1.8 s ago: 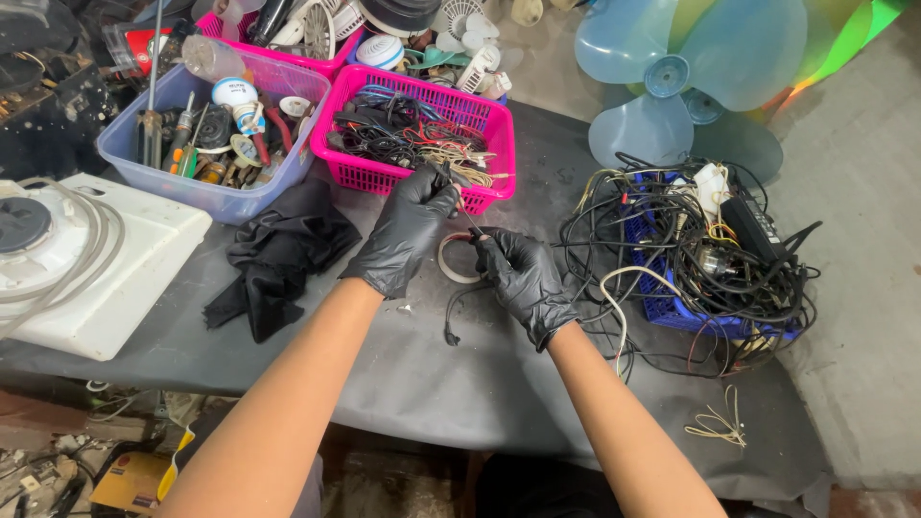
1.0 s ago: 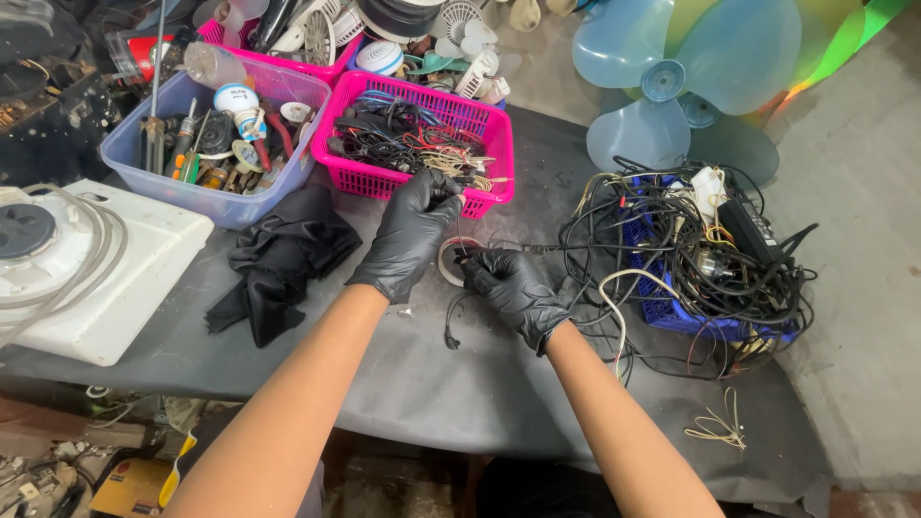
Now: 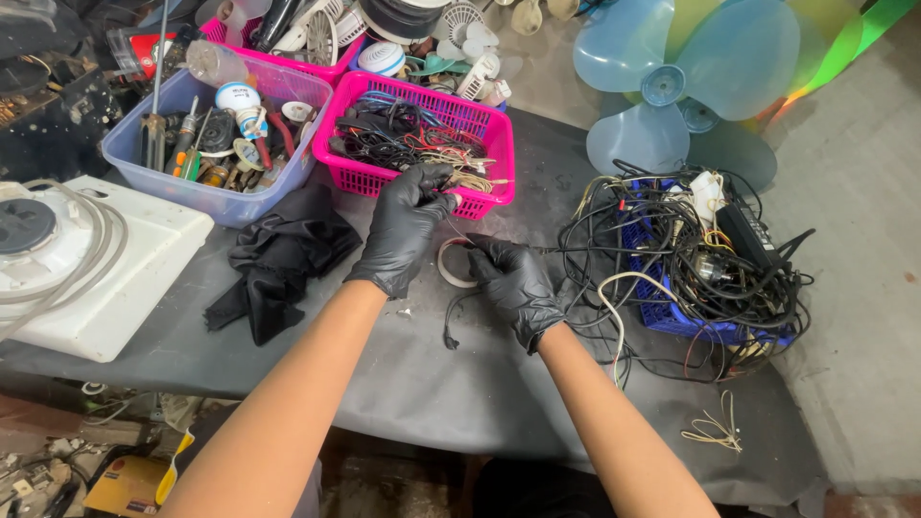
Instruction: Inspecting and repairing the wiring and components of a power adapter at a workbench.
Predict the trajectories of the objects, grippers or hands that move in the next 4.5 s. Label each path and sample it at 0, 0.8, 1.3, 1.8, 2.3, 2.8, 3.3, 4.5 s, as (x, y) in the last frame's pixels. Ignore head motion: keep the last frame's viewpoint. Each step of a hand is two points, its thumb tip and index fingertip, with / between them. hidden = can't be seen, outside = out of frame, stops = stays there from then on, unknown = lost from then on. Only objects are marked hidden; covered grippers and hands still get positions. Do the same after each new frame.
thin black adapter cable with connector: (458, 229) (451, 231) (457, 232) (481, 214) (480, 214) (485, 216) (486, 220) (507, 218)
left hand: (463, 193)/(452, 167) (442, 162)/(446, 151) (448, 170)/(461, 164) (476, 188)/(477, 179) (469, 181)/(473, 171) (441, 166)/(451, 161) (470, 198)/(476, 201) (501, 229)/(508, 222)
right hand: (467, 250)/(460, 249) (454, 269)/(453, 269) (478, 242)/(465, 240) (480, 228)/(488, 227) (483, 238)/(493, 221) (487, 235)/(497, 226) (494, 221)/(507, 216) (510, 204)/(528, 198)

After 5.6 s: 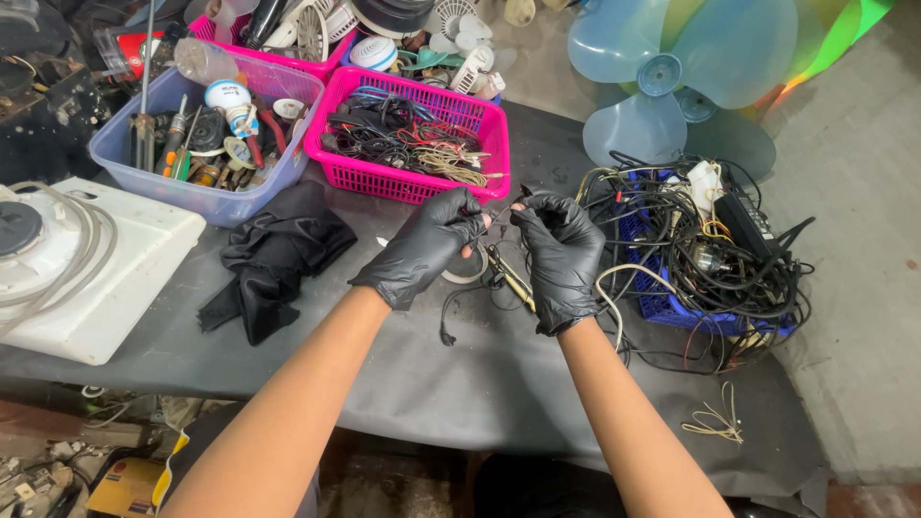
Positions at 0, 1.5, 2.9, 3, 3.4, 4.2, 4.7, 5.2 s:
thin black adapter cable with connector: (501, 214) (500, 207) (508, 212) (508, 215) (499, 216) (494, 210) (490, 210) (479, 215)
left hand: (488, 217)/(489, 220) (490, 199)/(490, 201) (493, 219)/(509, 204) (495, 226)/(511, 206) (492, 215)/(507, 216) (494, 212)/(502, 209) (487, 203)/(501, 185) (471, 195)/(485, 186)
right hand: (511, 201)/(527, 199) (511, 198)/(527, 197) (518, 201)/(531, 195) (515, 204)/(528, 196) (496, 209)/(502, 206) (492, 218)/(496, 214) (479, 221)/(482, 213) (469, 237)/(472, 230)

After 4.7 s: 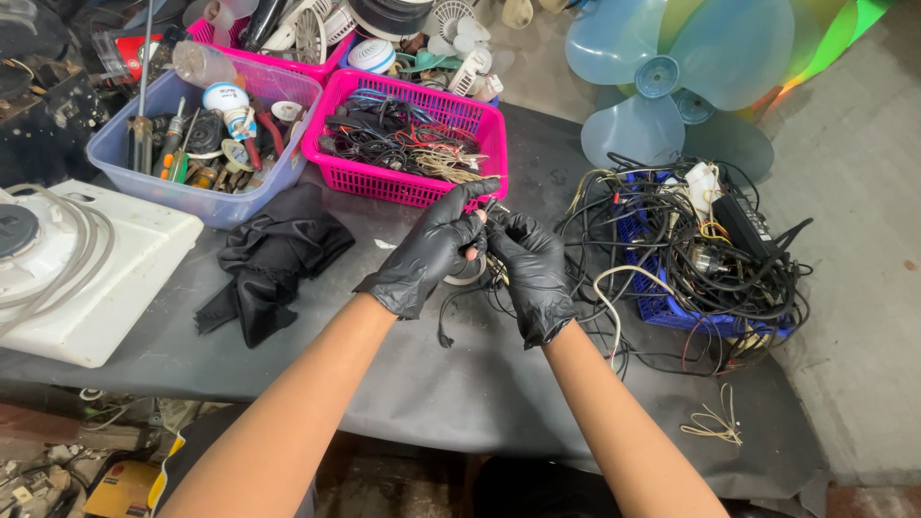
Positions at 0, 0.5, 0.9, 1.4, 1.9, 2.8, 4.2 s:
left hand: (484, 205)/(497, 188) (467, 198)/(482, 188) (478, 205)/(491, 198) (485, 212)/(495, 201) (492, 211)/(505, 197) (501, 210)/(502, 211) (485, 221)/(494, 210)
right hand: (476, 224)/(479, 215) (466, 240)/(469, 232) (477, 216)/(488, 207) (484, 223)/(486, 218) (483, 209)/(494, 198) (495, 207)/(508, 198) (494, 208)/(509, 197)

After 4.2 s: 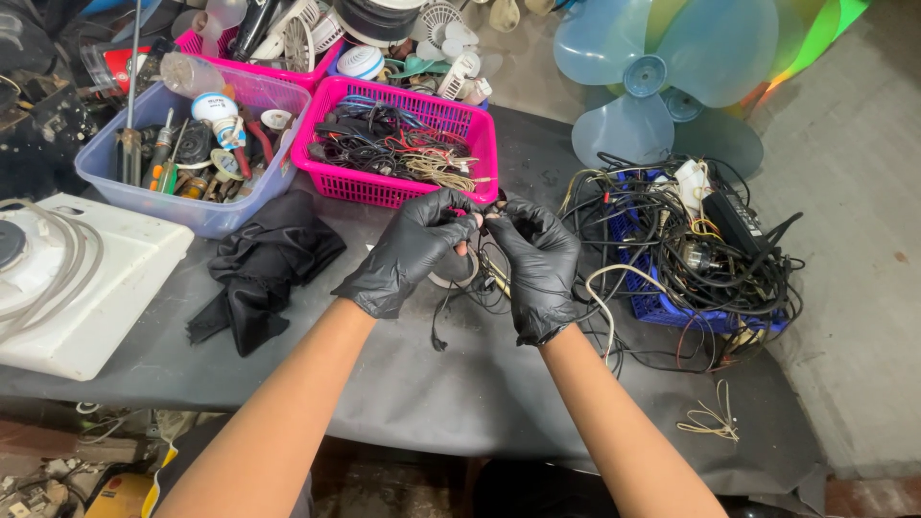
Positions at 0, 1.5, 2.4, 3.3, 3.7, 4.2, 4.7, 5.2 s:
left hand: (474, 222)/(483, 211) (473, 229)/(479, 230) (478, 231)/(491, 229) (484, 232)/(496, 209) (472, 218)/(484, 199) (473, 233)/(486, 205) (470, 235)/(474, 209) (477, 233)/(480, 202)
right hand: (482, 209)/(497, 198) (473, 209)/(481, 212) (484, 212)/(493, 204) (474, 213)/(477, 212) (464, 219)/(470, 216) (469, 219)/(473, 215) (479, 222)/(485, 223) (469, 222)/(480, 218)

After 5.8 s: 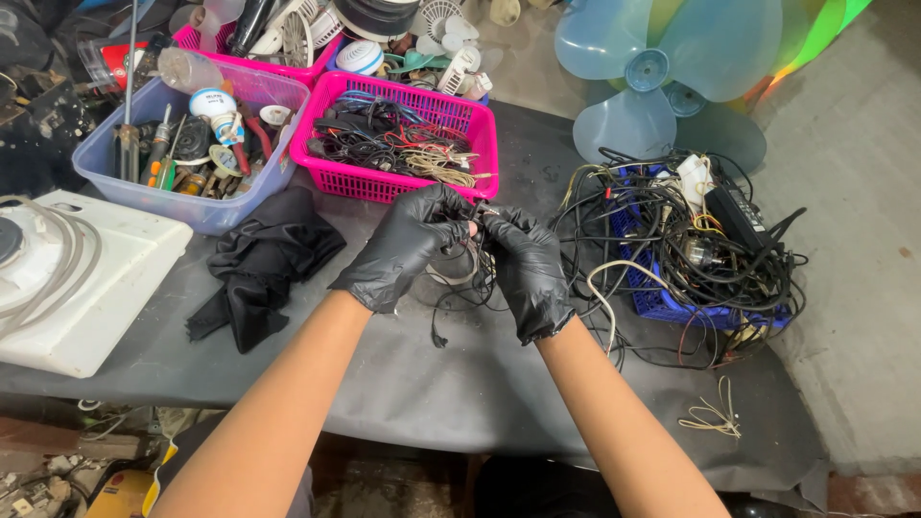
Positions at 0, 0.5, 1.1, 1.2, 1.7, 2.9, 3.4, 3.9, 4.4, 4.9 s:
thin black adapter cable with connector: (479, 216) (474, 216) (480, 214) (482, 215) (480, 220) (476, 216) (465, 215) (449, 219) (450, 220) (443, 222)
left hand: (480, 231)/(472, 215) (477, 214)/(470, 203) (481, 219)/(476, 205) (488, 228)/(482, 208) (485, 229)/(486, 213) (487, 206)/(485, 194) (467, 193)/(462, 184) (458, 182)/(452, 173) (462, 181)/(454, 165) (454, 178)/(449, 162)
right hand: (479, 215)/(482, 210) (458, 218)/(468, 207) (472, 217)/(479, 210) (477, 214)/(484, 205) (486, 207)/(490, 200) (469, 217)/(488, 191) (468, 213)/(480, 214) (448, 228)/(449, 229) (441, 237)/(441, 236) (446, 234)/(441, 238)

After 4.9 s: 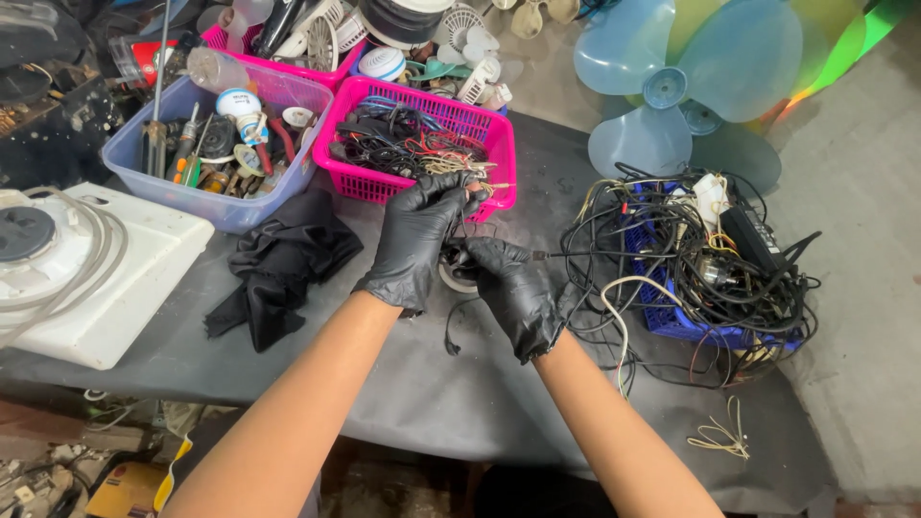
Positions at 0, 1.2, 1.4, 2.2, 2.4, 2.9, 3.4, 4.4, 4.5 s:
thin black adapter cable with connector: (462, 230) (450, 234) (447, 227) (456, 231) (457, 231) (476, 224) (496, 209) (508, 216) (506, 217)
left hand: (475, 188)/(472, 172) (466, 184)/(466, 171) (465, 182)/(460, 165) (467, 184)/(460, 171) (468, 185)/(463, 172) (486, 202)/(479, 181) (488, 213)/(486, 191) (500, 225)/(506, 200) (498, 225)/(500, 201)
right hand: (464, 243)/(460, 246) (439, 263)/(439, 250) (443, 237)/(433, 240) (439, 253)/(445, 249) (463, 240)/(459, 240) (472, 218)/(472, 212) (505, 208)/(509, 202) (510, 209)/(509, 216) (498, 209)/(499, 213)

